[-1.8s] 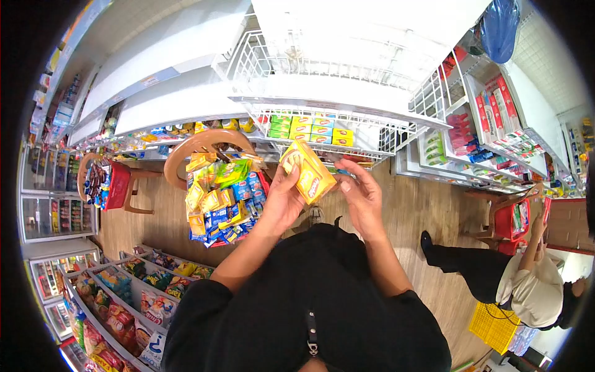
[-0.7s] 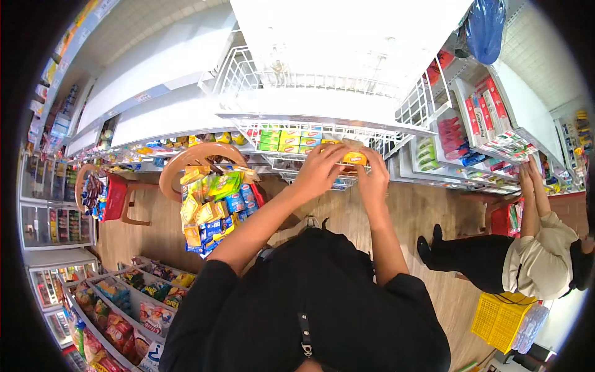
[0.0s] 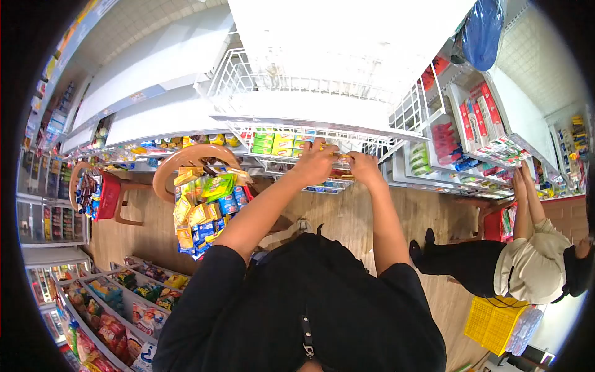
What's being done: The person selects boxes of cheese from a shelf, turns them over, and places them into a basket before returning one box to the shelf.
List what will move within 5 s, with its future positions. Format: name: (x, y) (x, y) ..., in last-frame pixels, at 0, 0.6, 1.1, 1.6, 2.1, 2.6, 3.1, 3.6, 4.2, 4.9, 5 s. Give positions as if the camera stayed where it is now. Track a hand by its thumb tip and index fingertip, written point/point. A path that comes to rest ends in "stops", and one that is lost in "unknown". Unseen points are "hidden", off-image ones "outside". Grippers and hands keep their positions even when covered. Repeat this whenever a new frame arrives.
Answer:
yellow cheese box: (185, 237) (185, 237) (185, 237) (181, 238) (169, 230) (170, 229) (162, 234) (157, 235) (151, 234) (170, 236) (173, 236)
left hand: (326, 163)/(337, 156) (234, 229)/(236, 221) (182, 253)/(178, 252) (181, 246)/(173, 238) (176, 248)/(167, 239) (152, 235)/(158, 227) (154, 256)/(150, 229) (157, 252)/(149, 228) (133, 245)/(145, 225) (143, 243)/(138, 225) (150, 249)/(141, 228)
right hand: (348, 158)/(350, 155) (289, 197)/(282, 187) (190, 234)/(185, 225) (169, 233)/(168, 230) (169, 236)/(162, 229) (159, 223)/(162, 220) (149, 224)/(151, 214) (142, 242)/(139, 223) (137, 241)/(133, 215) (175, 224)/(175, 221) (180, 222)/(179, 221)

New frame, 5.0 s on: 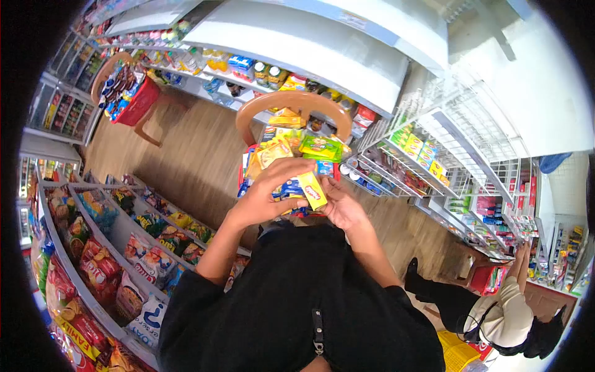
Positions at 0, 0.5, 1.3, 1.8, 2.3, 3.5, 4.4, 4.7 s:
yellow cheese box: (311, 188) (425, 192) (450, 178) (445, 178) (446, 174) stops
yellow cheese box: (274, 153) (274, 153) (274, 153) (274, 153) (274, 153) (283, 152) (291, 165) (290, 164)
left hand: (304, 198)/(312, 168) (430, 200)/(432, 182) (452, 179)/(448, 171) (448, 175)/(450, 171) (380, 206)/(388, 201) (261, 165)/(259, 158) (273, 174)/(278, 154) (272, 177)/(276, 155)
right hand: (329, 177)/(318, 173) (438, 213)/(447, 193) (461, 184)/(465, 178) (455, 180)/(454, 178) (423, 202)/(423, 196) (293, 144)/(295, 139) (306, 150)/(306, 144) (306, 146)/(303, 141)

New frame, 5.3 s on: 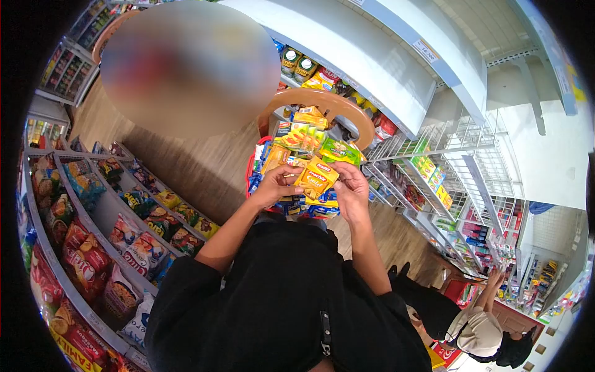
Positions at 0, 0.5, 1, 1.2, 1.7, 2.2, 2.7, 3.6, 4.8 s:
yellow cheese box: (316, 178) (323, 191) (431, 224) (469, 229) (469, 212) (456, 205) (460, 207) (463, 205) hidden
left hand: (299, 188)/(301, 170) (298, 180)/(308, 174) (389, 198)/(395, 189) (436, 233)/(453, 224) (453, 206)/(465, 200) (445, 199)/(449, 192) (448, 204)/(454, 194) (270, 190)/(265, 183) (273, 161)/(266, 151)
right hand: (333, 181)/(338, 161) (343, 192)/(347, 159) (415, 229)/(425, 221) (448, 235)/(457, 230) (457, 207)/(461, 202) (451, 196)/(455, 187) (455, 199)/(459, 192) (382, 198)/(382, 190) (323, 176)/(326, 168)

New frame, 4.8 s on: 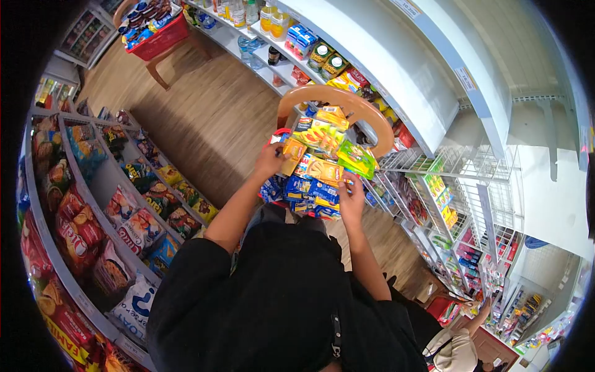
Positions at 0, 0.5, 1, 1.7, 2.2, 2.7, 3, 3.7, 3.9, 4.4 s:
yellow cheese box: (291, 155) (305, 162) (314, 169) (317, 171) (320, 171) (322, 172) (323, 172) (315, 171) (318, 172) (343, 185)
left hand: (289, 155)/(284, 145) (299, 161)/(299, 151) (297, 156)/(301, 152) (292, 156)/(300, 158) (294, 159)/(300, 161) (296, 163)/(302, 163) (297, 168)/(303, 164) (299, 172)/(301, 151) (301, 169)/(307, 158) (330, 181)/(334, 167)
right hand: (340, 180)/(344, 172) (319, 175)/(320, 162) (326, 179)/(325, 165) (332, 180)/(333, 165) (338, 179)/(342, 164) (343, 177)/(344, 163) (343, 176)/(345, 161) (329, 190)/(342, 158) (324, 191)/(339, 158) (349, 203)/(372, 173)

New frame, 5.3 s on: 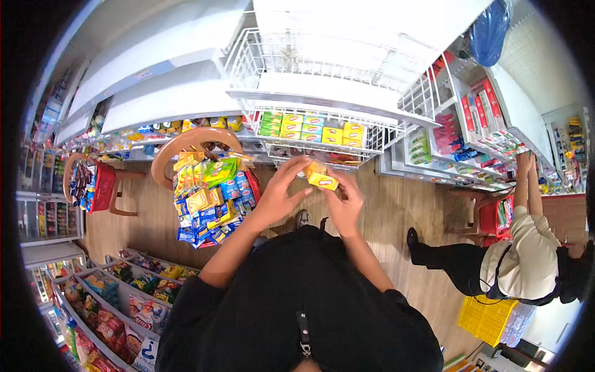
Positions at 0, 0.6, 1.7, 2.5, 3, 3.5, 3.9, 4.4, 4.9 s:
yellow cheese box: (321, 176) (359, 137) (349, 139) (348, 139) (349, 139) (349, 139) (351, 124) stops
left hand: (308, 189)/(309, 159) (349, 152)/(359, 130) unknown
right hand: (324, 185)/(330, 172) (365, 146)/(368, 136) (354, 128)/(357, 121) (357, 127)/(354, 127) (360, 125)/(359, 122) (359, 125)/(362, 119) (329, 175)/(326, 165) (246, 191)/(245, 187) (200, 207)/(200, 189)

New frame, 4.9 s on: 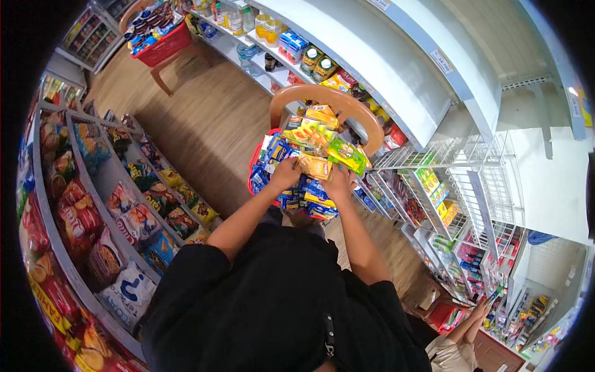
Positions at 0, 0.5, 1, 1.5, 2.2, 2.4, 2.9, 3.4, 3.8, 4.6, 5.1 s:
yellow cheese box: (314, 166) (319, 164) (326, 174) (330, 179) (359, 205) (410, 223) (461, 229) (446, 218) (440, 214) stops
left hand: (302, 163)/(299, 157) (300, 163)/(302, 158) (309, 187)/(310, 164) (311, 188)/(318, 165) (347, 182)/(354, 190) (392, 211)/(398, 198) (449, 239)/(467, 226) (455, 215)/(452, 206) (460, 212)/(458, 201) (461, 214)/(458, 203) (460, 217)/(456, 207)
right hand: (321, 179)/(333, 162) (326, 174)/(342, 154) (341, 178)/(348, 157) (341, 192)/(354, 161) (375, 221)/(387, 204) (410, 237)/(422, 230) (458, 239)/(468, 235) (461, 214)/(465, 210) (450, 206)/(454, 200) (444, 207)/(444, 203) (449, 206)/(448, 202)

